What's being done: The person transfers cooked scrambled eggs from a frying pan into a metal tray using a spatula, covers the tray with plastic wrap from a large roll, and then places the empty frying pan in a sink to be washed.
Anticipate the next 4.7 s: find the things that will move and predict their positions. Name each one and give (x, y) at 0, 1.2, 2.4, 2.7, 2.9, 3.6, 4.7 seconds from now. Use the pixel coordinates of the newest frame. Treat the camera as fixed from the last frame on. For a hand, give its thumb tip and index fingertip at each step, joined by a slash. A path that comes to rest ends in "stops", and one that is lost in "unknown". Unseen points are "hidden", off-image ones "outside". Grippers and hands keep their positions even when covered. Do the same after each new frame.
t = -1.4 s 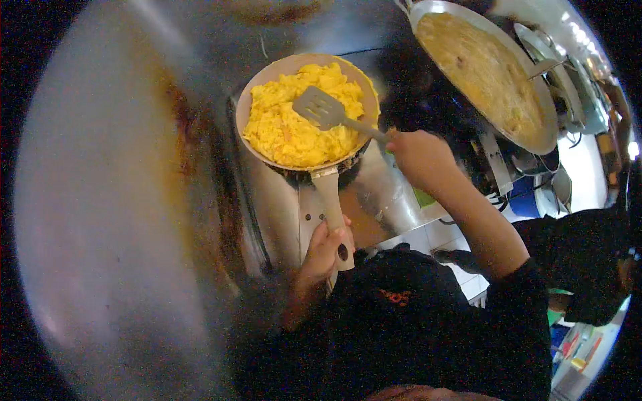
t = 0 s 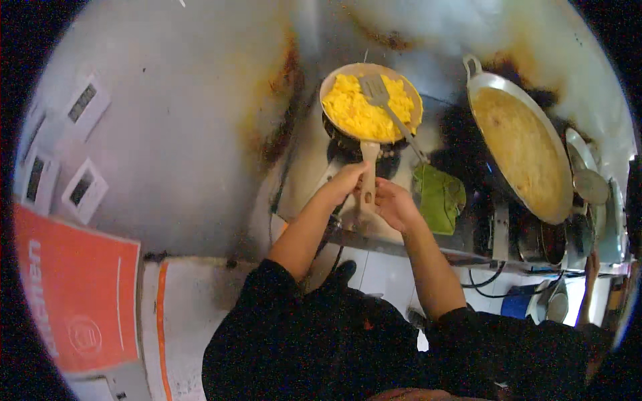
beige frying pan with scrambled eggs: (371, 104) (367, 97) (367, 84) (380, 97) (404, 111) (530, 170) (573, 248)
left hand: (365, 161)/(372, 175) (364, 185)/(373, 183) (288, 116)/(294, 127) (303, 119)/(312, 131) (324, 129)/(333, 141) (444, 181)/(448, 192) (497, 258)/(475, 266)
right hand: (382, 183)/(370, 181) (326, 198)/(350, 177) (282, 100)/(301, 108) (300, 109)/(313, 116) (320, 113)/(336, 123) (435, 159)/(456, 170) (304, 335)/(304, 346)

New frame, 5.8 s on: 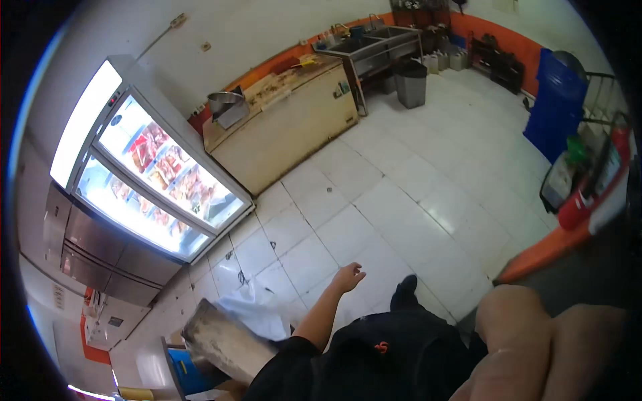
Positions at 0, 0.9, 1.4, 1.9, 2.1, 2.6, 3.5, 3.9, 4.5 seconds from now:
left hand: (364, 274)/(359, 268) (350, 124)/(345, 126) (372, 141)/(366, 147) (404, 79)/(400, 81) (425, 44)/(423, 44) (424, 92)/(420, 95) (435, 59)/(435, 61) (442, 65)/(441, 66) (436, 65)/(434, 67)
right hand: (556, 399)/outside (444, 19)/(437, 15) (457, 9)/(452, 6) (460, 1)/outside (461, 1)/outside (477, 2)/outside (488, 74)/(489, 77) (463, 32)/(462, 32) outside

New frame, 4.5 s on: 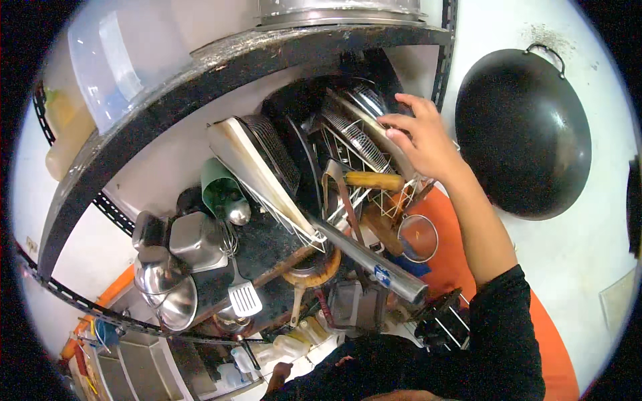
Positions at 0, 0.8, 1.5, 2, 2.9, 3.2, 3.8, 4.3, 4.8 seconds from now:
rectangular wire mesh basket: (271, 150) (271, 150) (271, 150) (271, 150) (271, 150) (271, 150) (264, 133) (244, 124) (231, 137)
large stainless steel tray: (393, 90) (431, 81) (429, 85) (429, 85) (436, 91) (439, 99) (408, 112) stops
left hand: (294, 365)/(289, 365) (295, 368)/(290, 369) (300, 364)/(296, 367) (304, 373)/(301, 376) (309, 391)/(308, 393) (288, 371)/(284, 369) (286, 166)/(283, 138) (254, 151)/(234, 115) (245, 143)/(204, 127)
right hand: (397, 131)/(388, 118) (419, 128)/(414, 112) (383, 105)/(387, 95) (384, 92)/(384, 84) (412, 89)/(412, 80) (414, 90)/(411, 73) (447, 156)/(441, 131) (428, 240)/(426, 225) (437, 246)/(436, 236)

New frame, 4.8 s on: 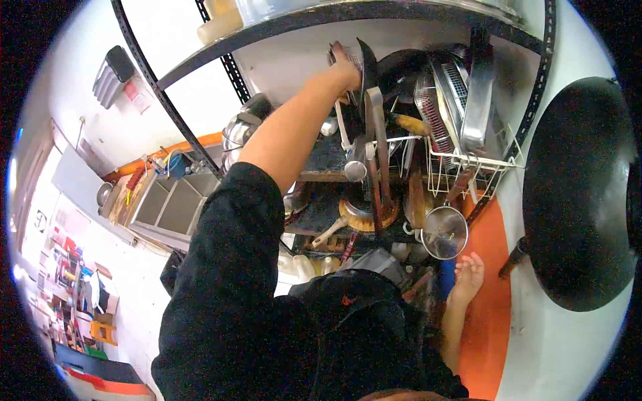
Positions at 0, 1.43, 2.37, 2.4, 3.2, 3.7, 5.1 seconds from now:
rectangular wire mesh basket: (349, 65) (326, 64) (346, 74) (345, 75) (346, 66) (342, 64) (334, 67)
large stainless steel tray: (478, 95) (478, 95) (481, 72) (485, 75) (544, 108) (541, 107) (517, 87)
left hand: (356, 74)/(332, 50) (292, 42)/(297, 42) (333, 48)/(325, 32) (334, 49)/(323, 31) (335, 49)/(324, 37) (333, 50)/(323, 37) (318, 50)/(308, 41)
right hand: (465, 262)/(472, 254) (457, 278)/(459, 275) (468, 121)/(468, 114) (471, 119)/(472, 111) (501, 75)/(501, 56) (502, 62)/(503, 49) (489, 101)/(496, 90)

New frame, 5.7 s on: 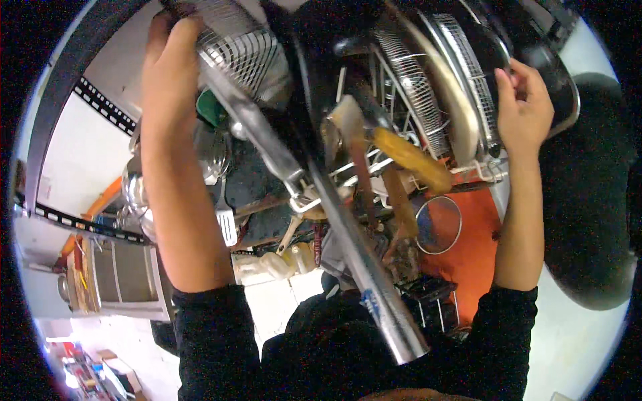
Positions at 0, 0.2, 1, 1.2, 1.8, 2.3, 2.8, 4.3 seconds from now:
rectangular wire mesh basket: (233, 48) (248, 59) (262, 37) (247, 44) (235, 41) (237, 42) (235, 50) (179, 84)
deep stainless steel tray: (492, 60) (489, 55) (498, 41) (483, 34) (488, 59) (513, 52) (470, 45) (444, 116)
black wok with long steel handle: (306, 85) (306, 85) (295, 98) (276, 100) (294, 84) stops
left hand: (190, 20)/(188, 12) (196, 12)/(200, 1) (190, 5)/(201, 1) (176, 10)/(191, 8) (187, 11)/(194, 6) (188, 14)/(195, 13) (183, 21)/(186, 13) (127, 147)/(126, 113)
right hand: (501, 72)/(509, 62) (502, 71)/(510, 63) (512, 77)/(519, 71) (501, 69)/(508, 69) (501, 75)/(512, 84) (525, 35)/(535, 45) (484, 34)/(478, 31) (463, 232)/(468, 246)

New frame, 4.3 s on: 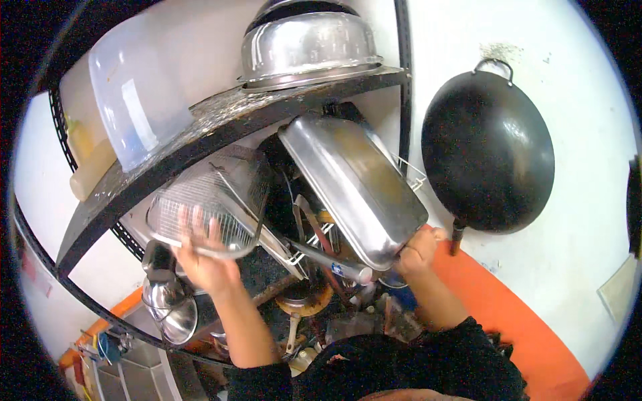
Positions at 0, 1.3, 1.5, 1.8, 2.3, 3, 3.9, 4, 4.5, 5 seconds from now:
deep stainless steel tray: (351, 188) (279, 215) (250, 367) outside outside hidden hidden hidden hidden hidden
right hand: (398, 246)/(404, 251) (421, 214)/(407, 193) (320, 318)/(305, 293) outside/(233, 397) outside unknown

